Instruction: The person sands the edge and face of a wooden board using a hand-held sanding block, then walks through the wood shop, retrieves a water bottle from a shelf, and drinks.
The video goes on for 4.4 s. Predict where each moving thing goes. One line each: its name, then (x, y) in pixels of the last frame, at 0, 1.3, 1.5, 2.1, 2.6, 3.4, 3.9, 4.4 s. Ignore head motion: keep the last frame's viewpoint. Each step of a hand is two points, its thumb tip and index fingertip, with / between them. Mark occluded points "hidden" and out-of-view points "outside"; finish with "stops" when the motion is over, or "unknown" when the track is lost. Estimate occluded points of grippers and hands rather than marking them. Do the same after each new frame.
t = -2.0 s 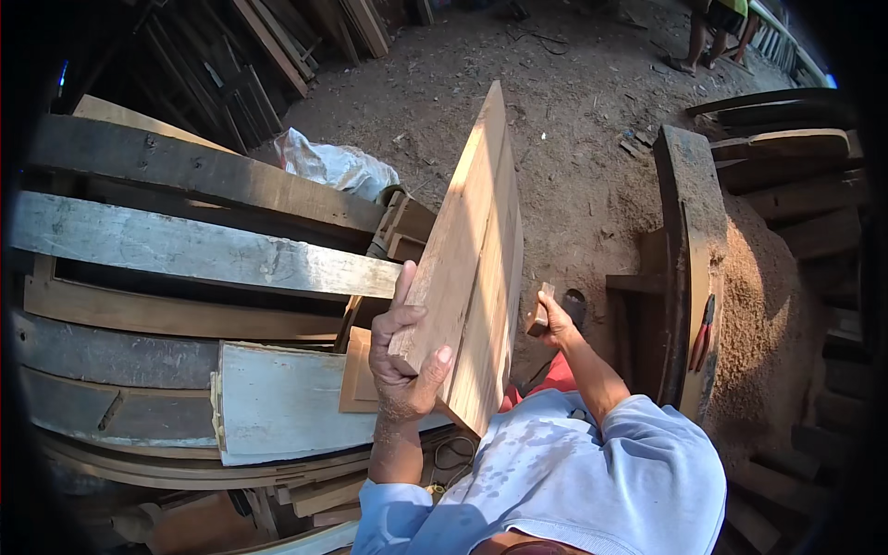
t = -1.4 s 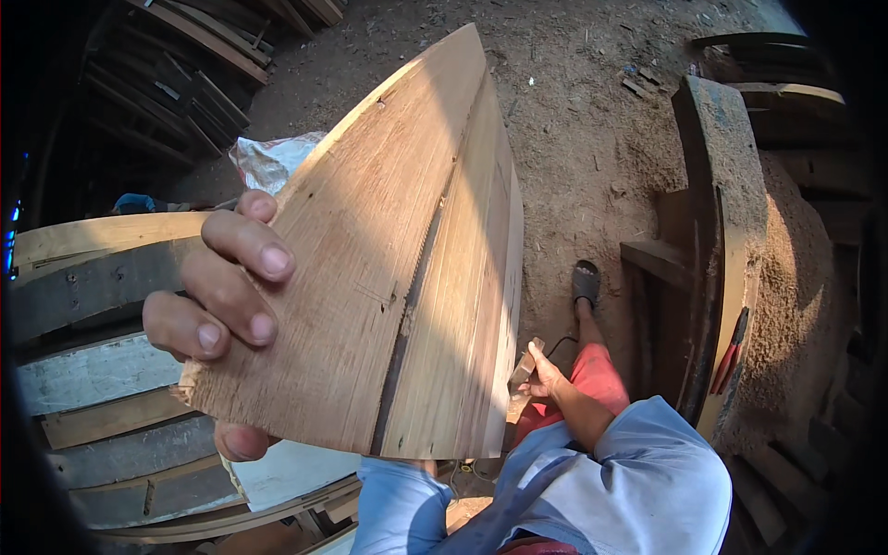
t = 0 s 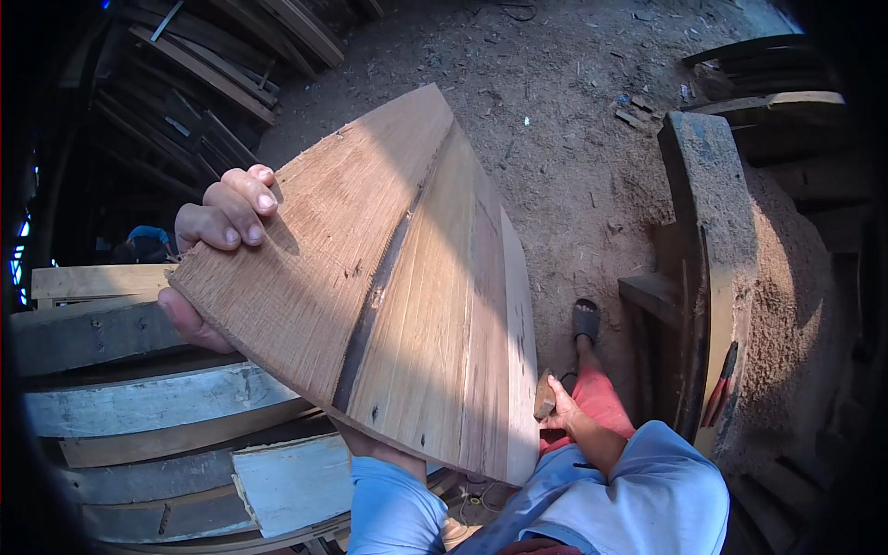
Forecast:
wide wooden board: (402, 284) (426, 199) (434, 256) (482, 286) (481, 312) (491, 312) (505, 315) (487, 301)
wooden sanding block: (544, 395) (561, 299) (535, 295) (506, 378) (503, 384) (507, 340) (519, 338) (550, 350)
left hand: (154, 320)/(227, 255) (231, 236)/(286, 176) (378, 359)/(341, 312) (528, 424)/(524, 402) (538, 436)/(519, 402) (500, 458)/(490, 431) (502, 458)/(495, 438) (483, 418)/(464, 378)
right hand: (549, 377)/(527, 390) (556, 290)/(547, 297) (536, 289)/(521, 292) (499, 388)/(501, 373) (500, 399)/(527, 339) (499, 340)/(519, 306) (508, 340)/(520, 314) (551, 348)/(541, 332)

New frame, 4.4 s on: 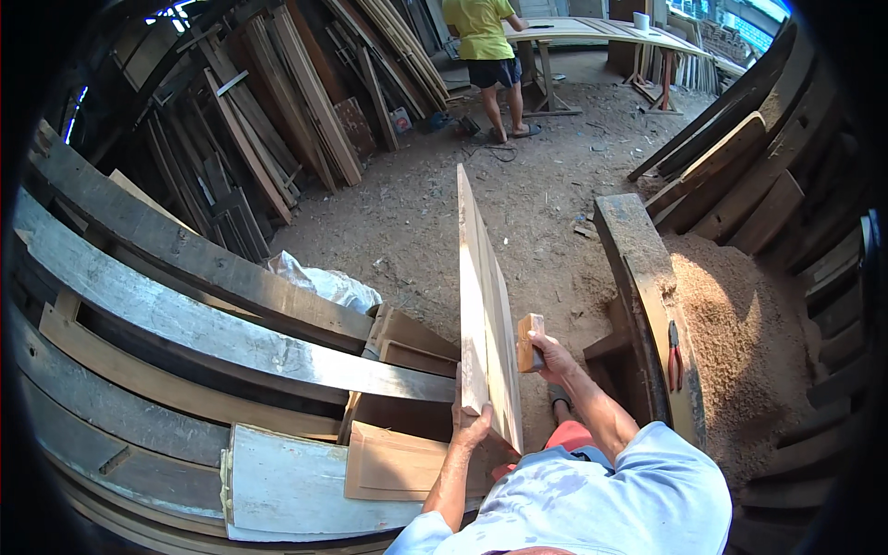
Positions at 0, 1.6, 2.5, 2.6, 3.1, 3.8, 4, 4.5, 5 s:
wide wooden board: (484, 312) (469, 281) (470, 279) (470, 278) (470, 279) (467, 294) (466, 293) (472, 318) (480, 313)
wooden sanding block: (530, 343) (484, 325) (485, 322) (484, 321) (487, 328) (496, 350) (485, 330) (485, 315) (488, 331)
left hand: (483, 411)/(466, 380) (462, 342)/(440, 321) (459, 341)/(439, 323) (459, 341)/(438, 324) (461, 344)/(438, 324) (459, 346)/(439, 324) (460, 355)/(444, 332) (482, 424)/(470, 408) (492, 449)/(475, 417)
right hand: (531, 334)/(522, 335) (482, 325)/(471, 321) (480, 322)/(470, 320) (480, 321)/(470, 319) (482, 329)/(471, 324) (492, 354)/(482, 347) (480, 329)/(473, 328) (482, 303)/(480, 299) (484, 327)/(494, 322)

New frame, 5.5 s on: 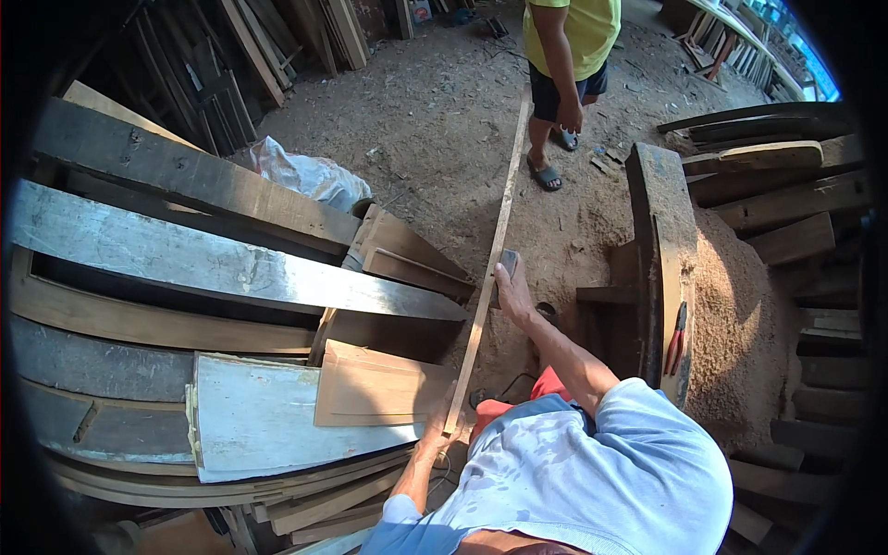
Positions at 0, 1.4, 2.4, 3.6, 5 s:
wide wooden board: (490, 277) (508, 222) (509, 176) (518, 163) (516, 133)
wooden sanding block: (505, 273) (521, 185) (524, 167) (544, 112) (523, 177)
left hand: (462, 419)/(456, 396) (496, 299)/(490, 274) (518, 196)/(514, 173) (522, 202)/(510, 182) (529, 142)/(517, 131)
right hand: (498, 266)/(510, 252) (513, 180)/(531, 172) (518, 153)/(532, 152) (543, 98)/(542, 107) (516, 166)/(512, 177)

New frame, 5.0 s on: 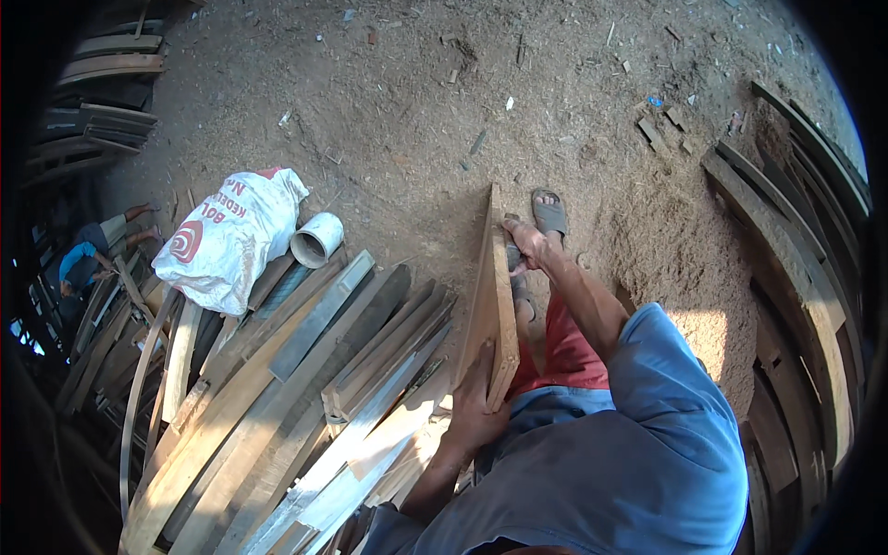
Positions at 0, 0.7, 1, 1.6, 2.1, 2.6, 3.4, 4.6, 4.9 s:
wide wooden board: (490, 305) (466, 347) (444, 417) (465, 426) (466, 441) (463, 427) (432, 405) (442, 418) (429, 416)
wooden sanding block: (512, 247) (547, 251) (569, 200) (317, 152) (480, 159) (535, 168) (579, 199) (560, 197) (553, 201)
left hand: (497, 397)/(486, 341) (483, 366)/(467, 328) (471, 382)/(454, 372) (476, 389)/(473, 383) (485, 405)/(479, 400) (484, 408)/(470, 397) (436, 401)/(416, 386) (537, 291)/(529, 288) (539, 291)/(543, 296)
right hand: (503, 221)/(495, 236) (547, 226)/(539, 242) (542, 171)/(548, 188) (277, 109)/(325, 119) (484, 170)/(502, 163) (506, 185)/(523, 187) (553, 201)/(572, 187) (544, 202)/(549, 211) (538, 199)/(542, 214)

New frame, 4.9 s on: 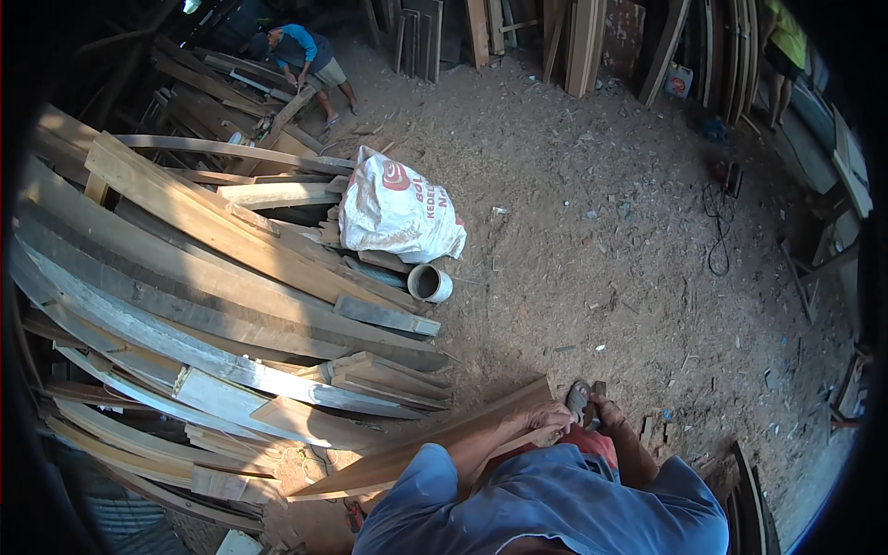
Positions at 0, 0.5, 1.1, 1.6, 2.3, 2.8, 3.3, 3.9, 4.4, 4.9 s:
wide wooden board: (430, 437) (488, 433) (426, 454) (386, 466) (432, 470) (410, 502) (306, 532) (273, 538) (262, 531) (231, 508)
wooden sanding block: (595, 401) (588, 423) (547, 421) (517, 404) (560, 403) (556, 387) (404, 405) (324, 436) (298, 446) (268, 450)
left hand: (571, 423)/(562, 431) (573, 430)/(558, 436) (529, 480)/(512, 471) (499, 492)/(496, 487) (548, 502)/(531, 492) (504, 486)/(492, 485) (341, 537)/(344, 525) (262, 522)/(249, 504) (239, 516)/(232, 500) (219, 502)/(211, 488)
right hand: (591, 394)/(584, 403) (583, 418)/(577, 422) (540, 410)/(537, 416) (503, 399)/(498, 406) (543, 400)/(539, 405) (545, 383)/(549, 389) (398, 399)/(395, 392) (310, 423)/(315, 425) (282, 436)/(290, 433) (256, 447)/(262, 431)

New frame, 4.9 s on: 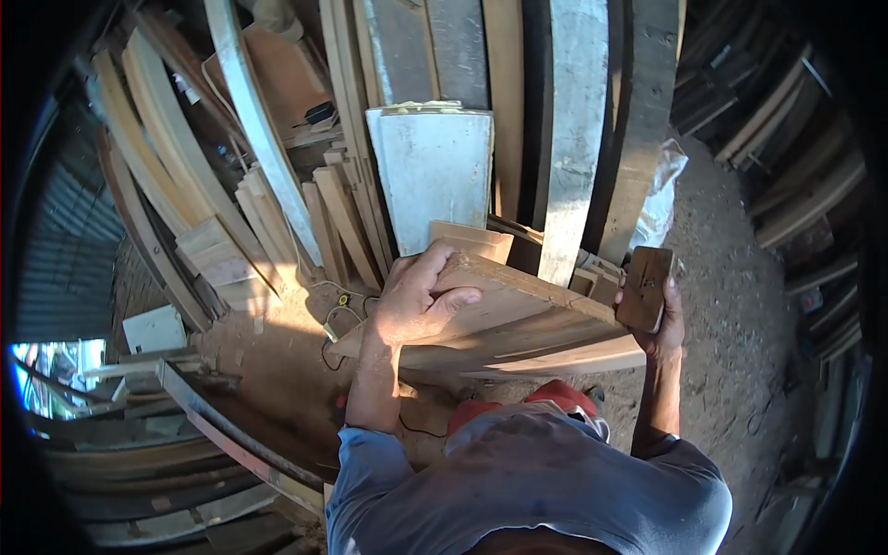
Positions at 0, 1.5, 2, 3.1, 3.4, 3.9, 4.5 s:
wide wooden board: (506, 322) (463, 318) (398, 359) (401, 359) (413, 347) (425, 359) (445, 377)
wooden sanding block: (645, 289) (638, 305) (559, 429) (599, 372) (580, 370) (549, 381) (590, 394)
left hand: (488, 295)/(467, 258) (395, 278)/(440, 274) (266, 310)/(293, 314) (258, 326)/(295, 344) (354, 315)/(400, 329) (378, 364)/(446, 350) (376, 380)/(450, 362)
right hand: (677, 278)/(638, 264) (666, 315)/(656, 285) (586, 444)/(587, 419) (620, 361)/(623, 362) (597, 362)/(609, 371) (559, 371)/(583, 387) (611, 381)/(613, 380)

